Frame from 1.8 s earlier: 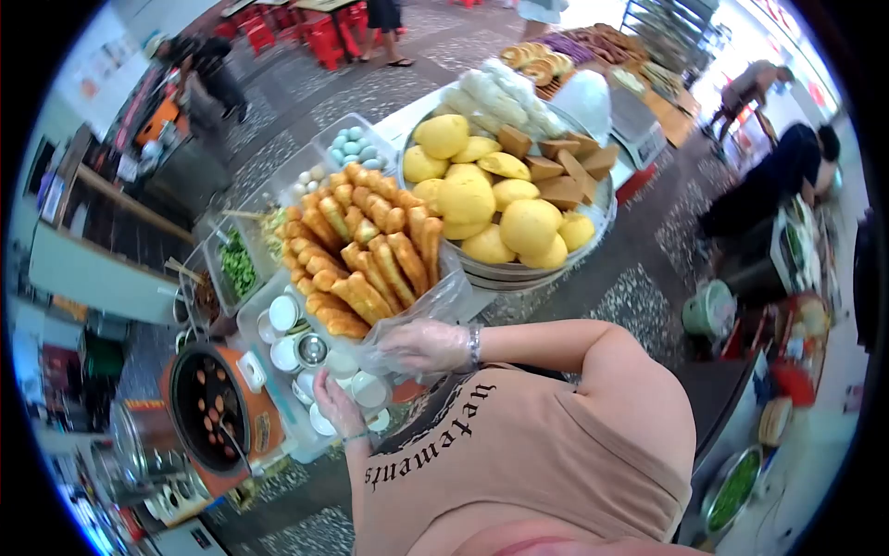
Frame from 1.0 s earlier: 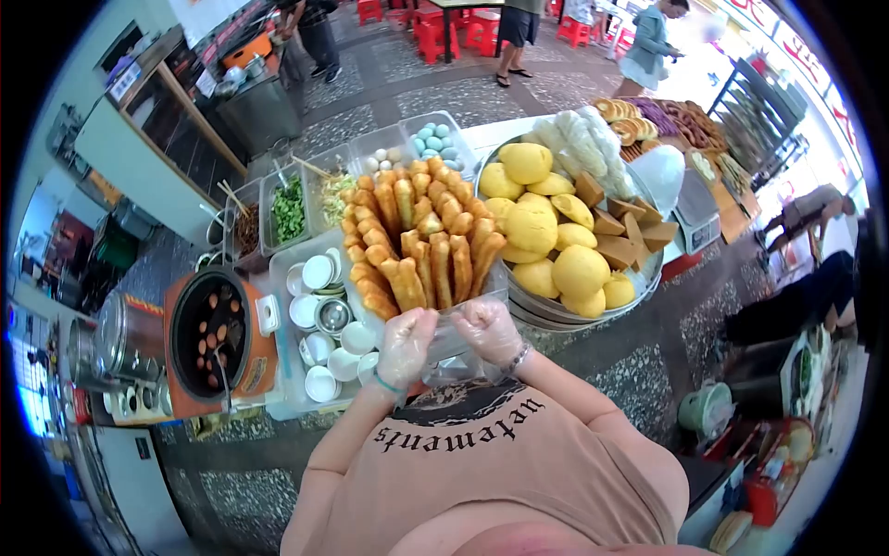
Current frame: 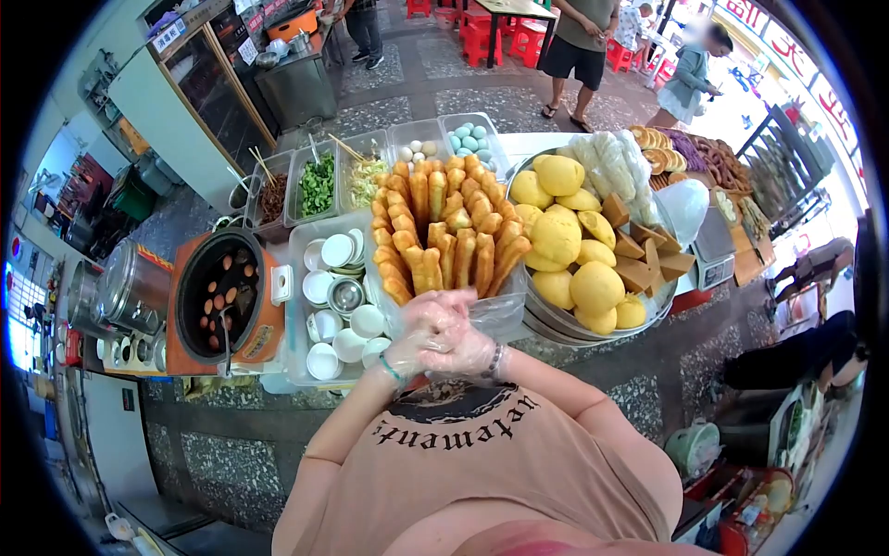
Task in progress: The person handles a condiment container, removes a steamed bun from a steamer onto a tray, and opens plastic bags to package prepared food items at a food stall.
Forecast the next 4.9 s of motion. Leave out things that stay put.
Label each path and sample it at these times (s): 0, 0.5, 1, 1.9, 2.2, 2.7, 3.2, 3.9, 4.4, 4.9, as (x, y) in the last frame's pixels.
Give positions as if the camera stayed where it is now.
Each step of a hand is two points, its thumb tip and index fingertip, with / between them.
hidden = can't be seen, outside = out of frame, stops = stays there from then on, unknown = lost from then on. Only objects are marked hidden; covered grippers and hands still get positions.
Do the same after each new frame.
left hand: (468, 341)/(464, 282) (477, 365)/(484, 350) (498, 405)/(508, 397) (684, 423)/(685, 421) (726, 353)/(731, 337) (728, 259)/(730, 231) (747, 232)/(747, 210) (743, 209)/(732, 190) (744, 203)/(734, 189) (744, 232)/(741, 226)
right hand: (417, 363)/(408, 314) (418, 387)/(403, 344) (434, 410)/(436, 375) (706, 395)/(702, 386) (734, 344)/(738, 332) (735, 268)/(737, 255) (746, 254)/(735, 245) (732, 256)/(728, 259) (751, 227)/(742, 205) (752, 239)/(745, 231)

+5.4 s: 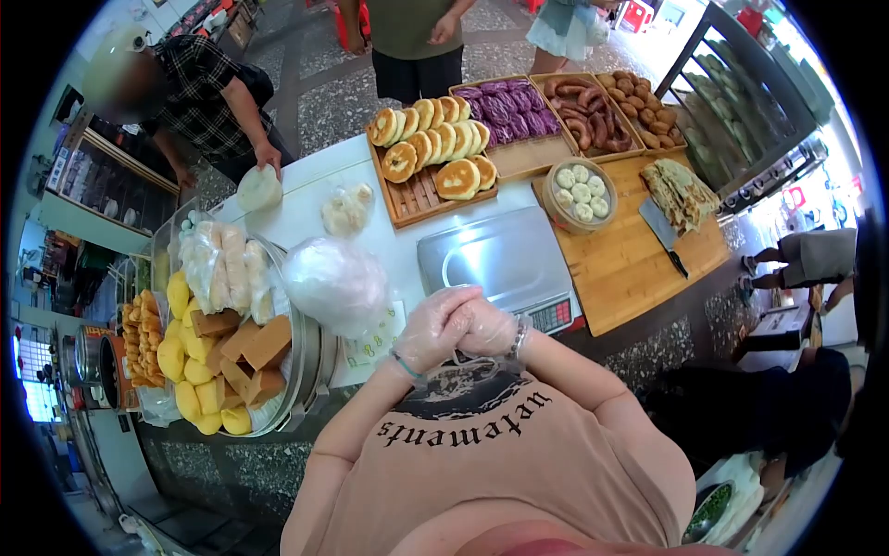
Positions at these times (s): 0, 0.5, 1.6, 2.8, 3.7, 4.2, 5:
white rectangular tray: hidden hidden hidden hidden hidden (805, 84) (789, 203)
left hand: (467, 315)/(477, 296) (439, 324)/(413, 276) (724, 394)/(742, 363) (766, 223)/(758, 209) (773, 207)/(767, 189) (769, 223)/(761, 204) (770, 218)/(759, 210)
right hand: (446, 338)/(437, 334) (456, 320)/(461, 272) (737, 413)/(751, 404) (772, 180)/(773, 179) unknown

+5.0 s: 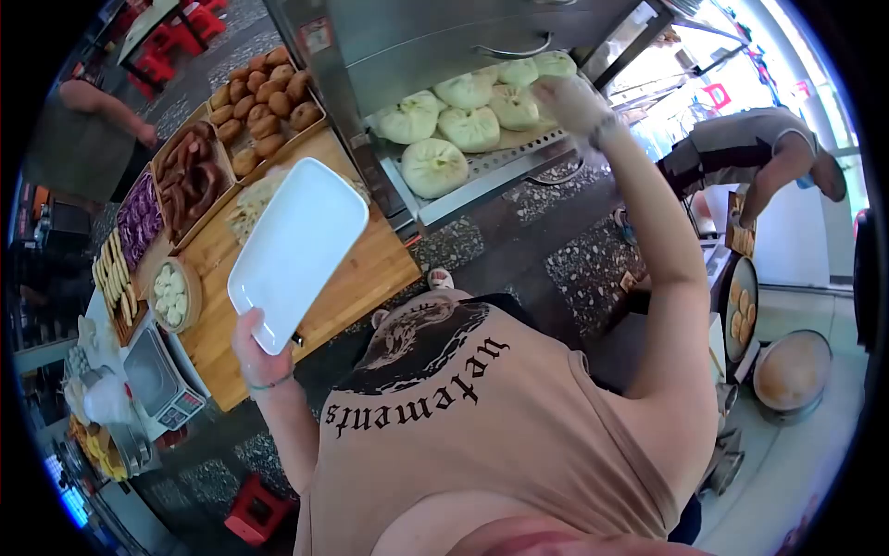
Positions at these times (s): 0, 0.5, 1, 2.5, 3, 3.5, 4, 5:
white rectangular tray: (297, 250) (312, 230) (274, 270) (90, 212) (53, 216) hidden hidden hidden
white steamed bun: (515, 107) (520, 108) (314, 225) (100, 199) hidden hidden hidden hidden
left hand: (253, 310)/(260, 282) (268, 289)/(273, 258) (259, 282)/(269, 255) (92, 235)/(95, 220) (236, 315)/(228, 298) (234, 467)/(220, 466) (230, 549)/(224, 549) (160, 547)/(158, 545)
right hand: (533, 104)/(527, 91) (521, 98)/(523, 81) (307, 179)/(287, 145) (307, 267)/(333, 175) (284, 311)/(279, 222) (215, 455)/(193, 437) (200, 522)/(198, 519) (147, 538)/(147, 534)

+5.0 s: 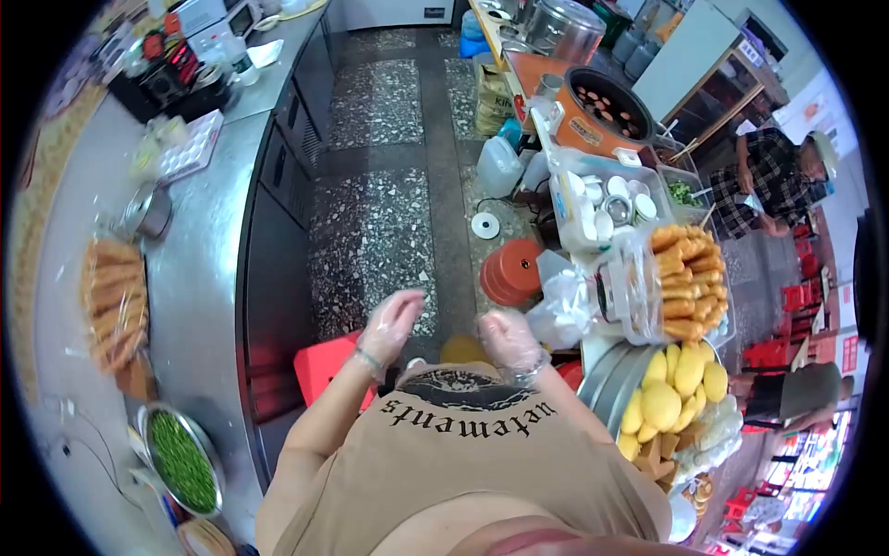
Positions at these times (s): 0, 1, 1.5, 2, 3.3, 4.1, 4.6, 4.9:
shallow steel ladle: hidden (489, 4) (489, 4) (489, 4) outside outside outside outside
left hand: (415, 309)/(423, 301) (436, 6)/(439, 8) outside outside outside outside outside outside
right hand: (481, 322)/(489, 333) (472, 11)/(475, 10) outside outside outside outside outside outside

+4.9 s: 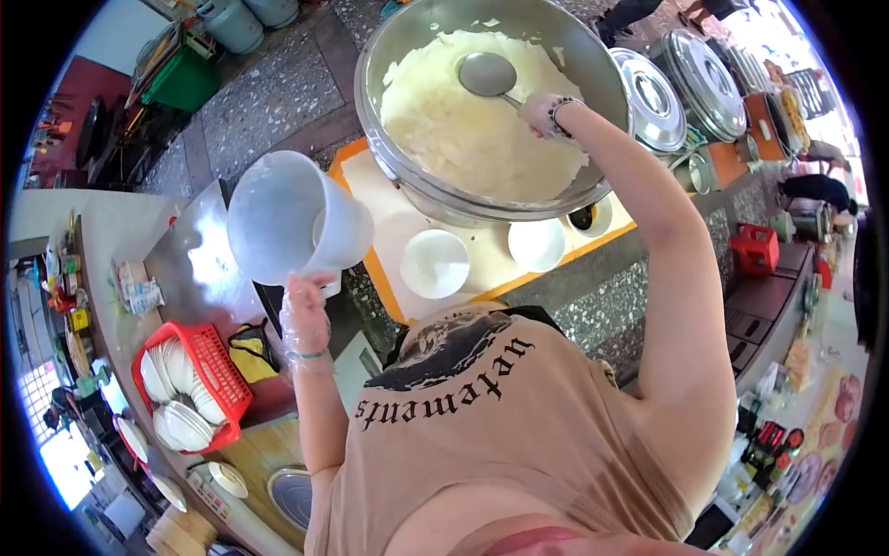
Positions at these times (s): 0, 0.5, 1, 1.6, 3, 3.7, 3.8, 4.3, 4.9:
shallow steel ladle: (499, 88) (480, 104) (480, 112) (395, 119) (660, 264) (549, 248) (555, 238) (549, 234) (549, 234)
translucent plastic pitcher: (296, 222) (328, 223) (331, 231) (311, 238) (148, 298) (153, 301) (153, 301) (153, 301) hidden
left hand: (289, 278)/(312, 301) (337, 285)/(356, 311) (341, 292)/(359, 322) (326, 281)/(334, 316) (129, 294)/(134, 293) (354, 333)/(353, 341) (402, 337)/(402, 347) (477, 293)/(466, 287) (708, 290)/(702, 291)
right hand: (525, 118)/(534, 132) (528, 140)/(531, 143) (527, 148)/(533, 144) (481, 132)/(498, 117) (643, 322)/(639, 302) (586, 269)/(587, 269) (592, 249)/(592, 250) (652, 261)/(657, 265) (665, 373)/(659, 375)

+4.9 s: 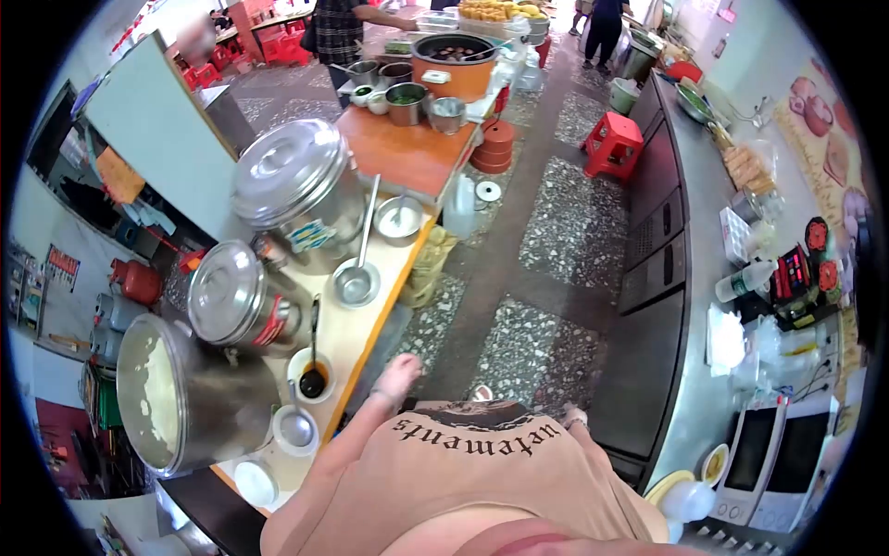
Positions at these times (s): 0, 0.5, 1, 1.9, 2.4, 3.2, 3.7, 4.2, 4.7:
left hand: (417, 361)/(421, 363) (491, 217)/(485, 214) (584, 89)/(584, 100) (584, 22)/(583, 16) outside outside outside outside outside
right hand: (562, 408)/(563, 412) (584, 264)/(588, 268) (632, 176)/(631, 178) (598, 19)/(588, 17) (579, 15)/(575, 15) (566, 18)/(559, 15) (565, 10)/(564, 11) outside outside

